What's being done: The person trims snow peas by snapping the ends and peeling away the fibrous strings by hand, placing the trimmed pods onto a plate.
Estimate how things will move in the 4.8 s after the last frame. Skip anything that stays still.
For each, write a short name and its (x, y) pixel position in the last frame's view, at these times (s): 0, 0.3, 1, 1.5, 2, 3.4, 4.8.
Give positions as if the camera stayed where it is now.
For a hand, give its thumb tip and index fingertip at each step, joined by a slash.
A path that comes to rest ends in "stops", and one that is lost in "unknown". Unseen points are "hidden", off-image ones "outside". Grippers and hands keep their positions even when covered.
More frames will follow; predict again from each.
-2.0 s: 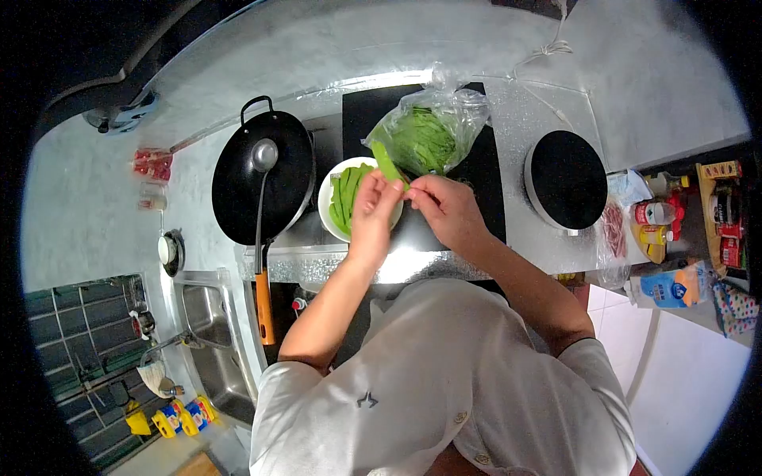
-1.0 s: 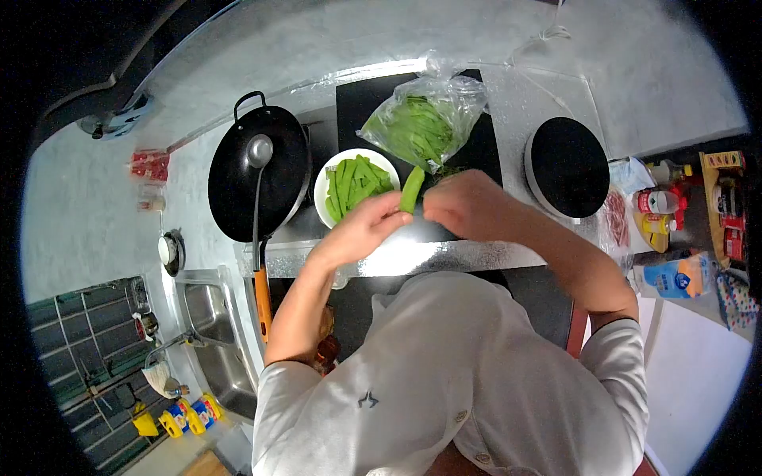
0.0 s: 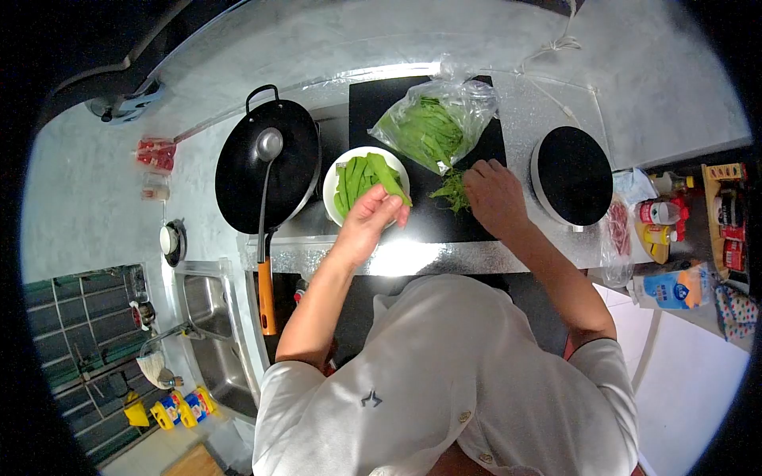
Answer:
green snow pea pod: (388, 177) (390, 185) (368, 191) (352, 195) hidden hidden hidden
green snow pea pod: hidden hidden hidden hidden hidden (423, 185) (402, 160)
left hand: (399, 198)/(405, 205) (406, 203)/(411, 200) (417, 225)/(415, 217) (335, 174)/(343, 171) (374, 210)/(374, 198) (417, 187)/(415, 184) (409, 175)/(412, 178)
right hand: (469, 188)/(471, 184) (422, 210)/(430, 203) (430, 223)/(437, 220) (460, 214)/(463, 211) (450, 167)/(454, 167) (437, 184)/(442, 181) (423, 181)/(426, 182)

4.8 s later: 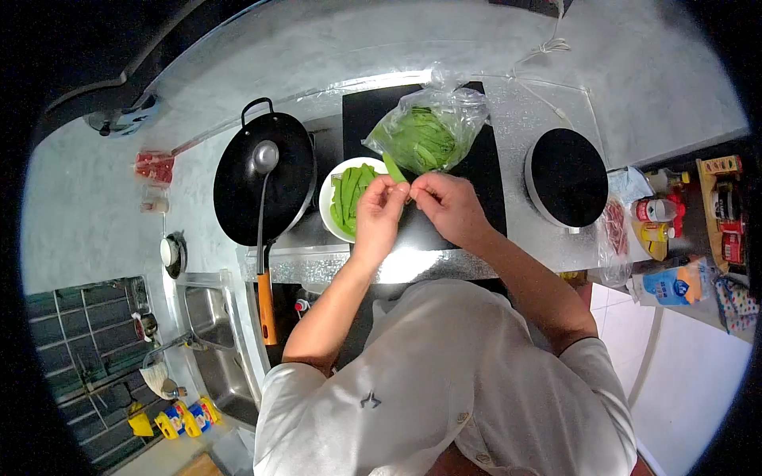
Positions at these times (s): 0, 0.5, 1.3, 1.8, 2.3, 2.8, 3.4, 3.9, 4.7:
green snow pea pod: (394, 170) (391, 204) hidden hidden hidden hidden hidden hidden hidden
green snow pea pod: hidden hidden hidden (438, 127) (409, 167) (417, 174) (417, 186) (395, 192) (390, 170)
left hand: (401, 185)/(404, 188) (386, 219)/(376, 220) (352, 211)/(342, 216) (357, 214)/(351, 214) (419, 180)/(421, 177) (419, 188)/(414, 188) (417, 189)/(414, 184) (398, 158)/(409, 162) (377, 146)/(391, 144)
right hand: (415, 191)/(418, 191) (456, 189)/(460, 188) (445, 156)/(446, 155) (447, 143)/(448, 146) (435, 187)/(435, 195) (427, 175)/(418, 164) (431, 182)/(435, 180) (431, 181)/(434, 180) (406, 195)/(409, 193)

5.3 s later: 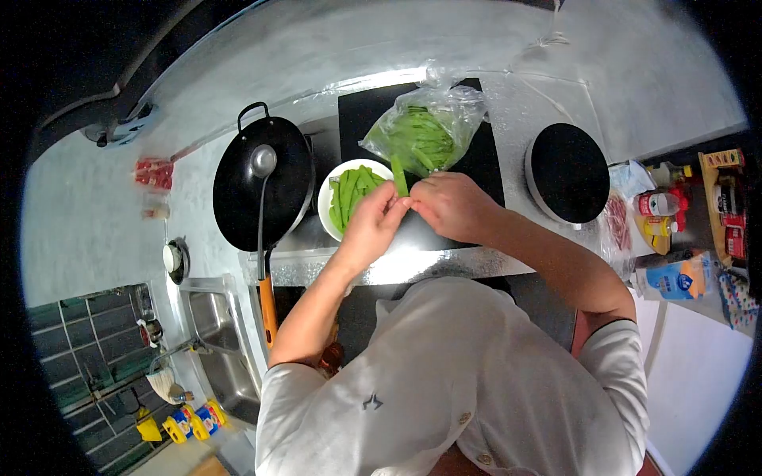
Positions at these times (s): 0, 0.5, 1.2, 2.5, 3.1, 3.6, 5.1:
green snow pea pod: (399, 177) (359, 202) hidden hidden hidden hidden hidden
green snow pea pod: hidden hidden hidden (411, 197) (390, 191) (372, 187) (407, 196)
left hand: (407, 201)/(398, 206) (364, 224)/(351, 231) (360, 218)/(351, 222) (413, 178)/(417, 173) (415, 199)/(413, 192) (352, 161)/(364, 160) (407, 219)/(395, 222)
right hand: (418, 206)/(424, 201) (461, 188)/(466, 185) (432, 130)/(434, 126) (428, 194)/(428, 194) (423, 190)/(428, 187) (461, 198)/(462, 197) (422, 224)/(429, 223)

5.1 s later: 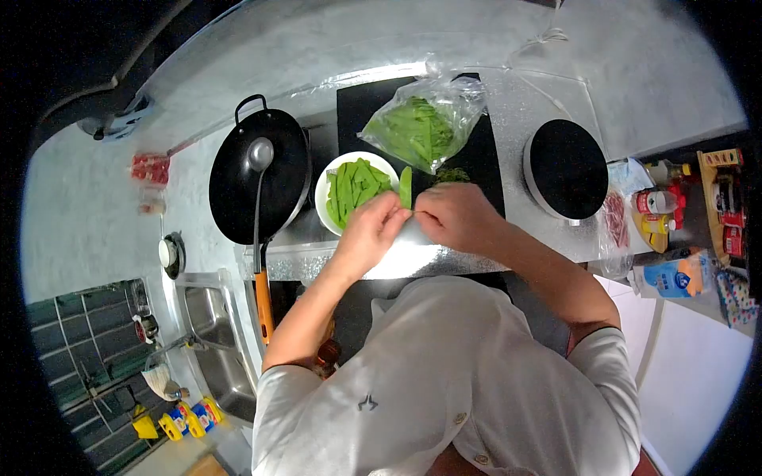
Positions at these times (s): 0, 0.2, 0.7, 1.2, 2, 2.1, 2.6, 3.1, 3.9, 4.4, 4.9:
green snow pea pod: (406, 188) (379, 204) hidden hidden hidden hidden hidden hidden hidden hidden hidden
green snow pea pod: hidden hidden hidden hidden (428, 183) (425, 185) (417, 182) (376, 169) (392, 154) (405, 180) (352, 191)
left hand: (406, 211)/(394, 214) (373, 228)/(363, 229) (354, 210)/(344, 218) (347, 210)/(340, 217) (432, 188)/(428, 177) (434, 189)/(429, 182) (412, 157)/(416, 161) (361, 147)/(372, 145) (405, 178)/(406, 181) (401, 203)/(388, 201) (353, 209)/(344, 216)
right hand: (421, 216)/(428, 215) (470, 182)/(461, 179) (451, 165)/(455, 162) (436, 151)/(442, 153) (452, 183)/(456, 183) (448, 184)/(452, 184) (440, 178)/(441, 177) (465, 188)/(463, 182) (413, 186)/(418, 185) (426, 197)/(436, 196) (463, 192)/(473, 190)

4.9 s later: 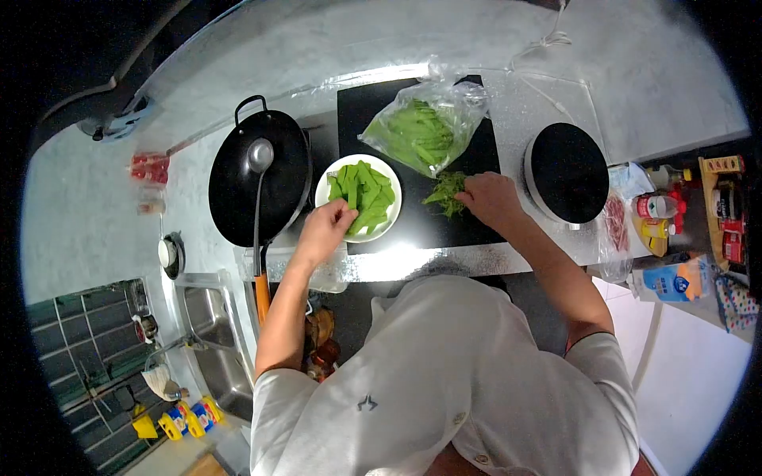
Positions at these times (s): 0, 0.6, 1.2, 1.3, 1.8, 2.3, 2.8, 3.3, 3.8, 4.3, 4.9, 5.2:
green snow pea pod: hidden hidden (435, 157) (426, 167) (424, 185) (403, 190) (386, 178) (399, 163) (416, 197) (410, 225) (367, 196) hidden
left hand: (353, 212)/(345, 219) (344, 209)/(336, 217) (396, 186)/(392, 168) (423, 173)/(419, 154) (424, 188)/(421, 180) (395, 164)/(398, 164) (367, 151)/(374, 150) (380, 155)/(386, 148) (418, 217)/(409, 221) (403, 247)/(397, 245) (372, 207)/(366, 222) (375, 208)/(364, 218)
right hand: (464, 196)/(474, 194) (445, 133)/(447, 131) (454, 147)/(452, 149) (439, 162)/(437, 164) (437, 183)/(444, 180) (444, 184)/(444, 183) (463, 193)/(465, 188) (414, 194)/(418, 193) (430, 218)/(439, 221) (455, 218)/(458, 214) (468, 185)/(473, 180) (439, 140)/(442, 137)

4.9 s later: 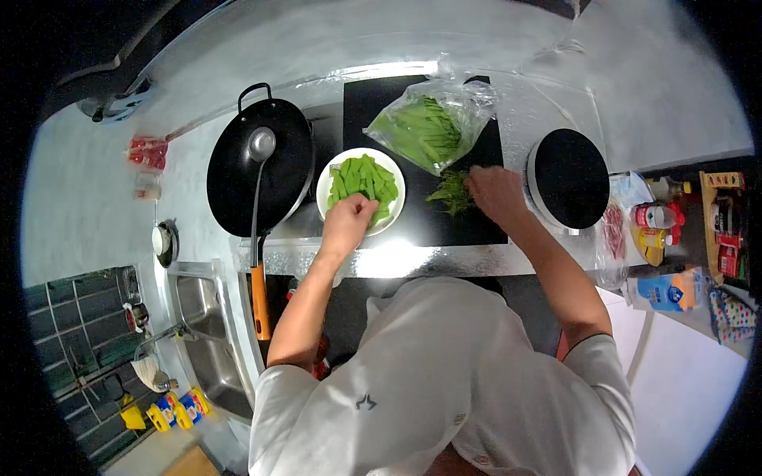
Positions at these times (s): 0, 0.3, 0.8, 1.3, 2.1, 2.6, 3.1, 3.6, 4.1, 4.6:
green snow pea pod: hidden hidden (441, 130) (430, 139) (401, 164) (400, 152) (412, 191) (364, 186) hidden hidden
left hand: (375, 201)/(367, 217) (379, 202)/(366, 213) (379, 210)/(372, 211) (441, 183)/(440, 174) (388, 142)/(400, 141) (404, 158)/(411, 154) (419, 204)/(401, 208) (363, 195)/(356, 203) (356, 194)/(343, 204) (376, 199)/(373, 191)
right hand: (473, 184)/(478, 180) (445, 138)/(448, 135) (458, 132)/(463, 132) (456, 178)/(461, 175) (443, 196)/(437, 194) (420, 182)/(422, 184) (437, 203)/(447, 204) (465, 180)/(469, 177) (453, 148)/(461, 149) (470, 148)/(474, 145)

